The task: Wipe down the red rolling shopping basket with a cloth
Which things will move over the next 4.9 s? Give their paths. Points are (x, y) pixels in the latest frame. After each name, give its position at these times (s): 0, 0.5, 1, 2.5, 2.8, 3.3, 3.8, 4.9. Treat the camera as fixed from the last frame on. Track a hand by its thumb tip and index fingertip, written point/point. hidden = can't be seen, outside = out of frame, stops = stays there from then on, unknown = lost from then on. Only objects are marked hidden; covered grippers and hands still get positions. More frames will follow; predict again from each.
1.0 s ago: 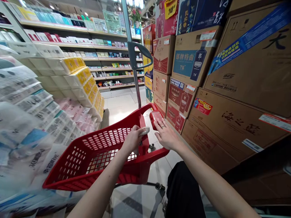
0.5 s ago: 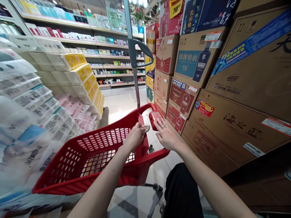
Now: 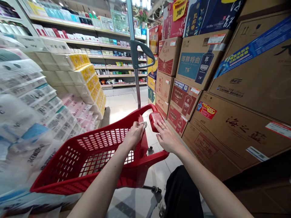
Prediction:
red rolling shopping basket: (107, 156) (108, 155) (107, 153) (110, 160) (109, 161) (111, 160) (108, 164) (107, 165)
pale grey cloth: (143, 125) (144, 125) (145, 119) (148, 141) (149, 144) (150, 143) (149, 127) (149, 129)
left hand: (146, 130)/(145, 129) (146, 128)/(146, 125) (145, 123)/(147, 118) (148, 144)/(147, 141) (147, 147)/(148, 145) (149, 143)/(149, 143) (151, 130)/(153, 127) (148, 134)/(152, 127)
right hand: (158, 134)/(155, 123) (159, 134)/(155, 124) (160, 134)/(155, 123) (162, 135)/(157, 123) (160, 135)/(157, 125) (156, 124)/(156, 118) (155, 125)/(155, 118) (154, 125)/(155, 119)

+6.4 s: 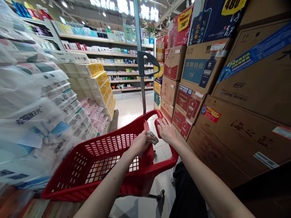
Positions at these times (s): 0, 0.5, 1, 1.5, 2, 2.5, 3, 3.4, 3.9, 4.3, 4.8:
red rolling shopping basket: (116, 159) (114, 156) (117, 159) (118, 161) (120, 159) (119, 161) (123, 156) (126, 151) (124, 153) (124, 153) (126, 151)
pale grey cloth: (153, 137) (147, 121) (154, 143) (145, 157) (156, 162) (143, 165) (152, 159) (131, 163) (144, 158) (142, 157) (134, 159)
left hand: (152, 141)/(155, 140) (149, 124)/(150, 122) (152, 149)/(156, 146) (141, 156)/(146, 150) (153, 169)/(155, 158) (141, 173)/(140, 165) (151, 166)/(150, 159) (129, 167)/(129, 163) (144, 163)/(143, 158) (140, 161)/(140, 157) (134, 162)/(132, 159)
right hand: (158, 125)/(159, 120) (158, 125)/(158, 119) (158, 125)/(159, 120) (159, 123)/(159, 119) (159, 123)/(159, 119) (157, 127)/(159, 119) (162, 133)/(162, 123) (164, 132)/(162, 123) (163, 134)/(159, 126) (153, 142)/(158, 143) (151, 145)/(157, 144)

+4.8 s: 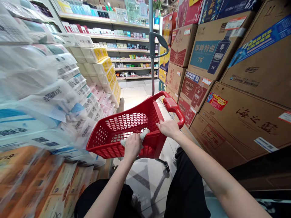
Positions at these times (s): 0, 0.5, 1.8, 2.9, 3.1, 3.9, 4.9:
red rolling shopping basket: (135, 128) (132, 132) (129, 136) stops
pale grey cloth: (141, 136) (126, 142) (114, 151) (107, 160) (120, 152) (141, 137) (116, 158)
left hand: (141, 139)/(140, 137) (128, 144)/(127, 141) (113, 154)/(113, 152) (104, 167)/(105, 165) (115, 159)/(116, 157) (142, 145)/(142, 136) (112, 162)/(114, 158)
right hand: (157, 124)/(162, 125) (158, 125)/(163, 126) (158, 121)/(162, 121) (148, 128)/(155, 130) (148, 128)/(155, 129) (149, 127)/(154, 129) (147, 129)/(153, 130)

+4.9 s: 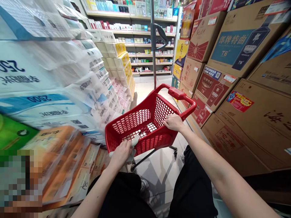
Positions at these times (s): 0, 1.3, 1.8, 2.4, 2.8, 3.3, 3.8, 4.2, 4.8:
red rolling shopping basket: (145, 126) (143, 128) (144, 127) (147, 126) (151, 126) (151, 125) (154, 125) stops
pale grey cloth: (133, 144) (126, 151) (132, 146) (137, 148) (143, 146) (139, 151) (142, 153) (159, 152) (140, 148)
left hand: (131, 147)/(132, 144) (122, 155)/(124, 149) (130, 151)/(133, 146) (133, 156)/(136, 149) (139, 154)/(141, 147) (134, 157)/(139, 151) (138, 157)/(141, 154) (155, 158)/(157, 154) (135, 150)/(139, 147)
right hand: (163, 121)/(167, 124) (151, 131)/(156, 134) (155, 128)/(159, 131) (162, 126)/(166, 129) (159, 129)/(161, 132) (160, 129)/(162, 132) (162, 128)/(164, 131) (168, 131)/(165, 126) (170, 130)/(164, 123)

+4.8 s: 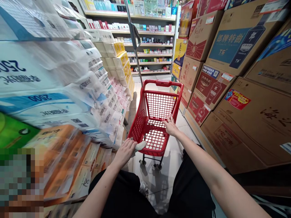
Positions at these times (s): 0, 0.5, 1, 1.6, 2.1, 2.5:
red rolling shopping basket: (155, 123) (155, 125) (151, 125) (143, 127) stops
pale grey cloth: (140, 146) (146, 153) (143, 158) (141, 157) (138, 162) (135, 165)
left hand: (135, 148)/(138, 145) (144, 154)/(143, 152) (147, 154)/(143, 153) (143, 162)/(141, 157) (143, 161)/(140, 160) (136, 164)/(138, 159)
right hand: (169, 128)/(162, 122) (164, 129)/(163, 129) (149, 152)/(152, 152) (147, 152)/(148, 152) (138, 165)/(144, 159) (137, 164)/(140, 156)

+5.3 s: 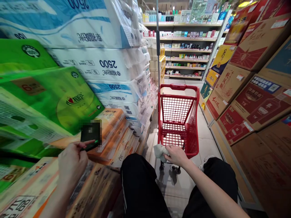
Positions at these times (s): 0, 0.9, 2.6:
pale grey cloth: (160, 151) (161, 152) (173, 153)
right hand: (165, 154)/(168, 151) (165, 155)/(168, 151) (185, 150)/(187, 151)

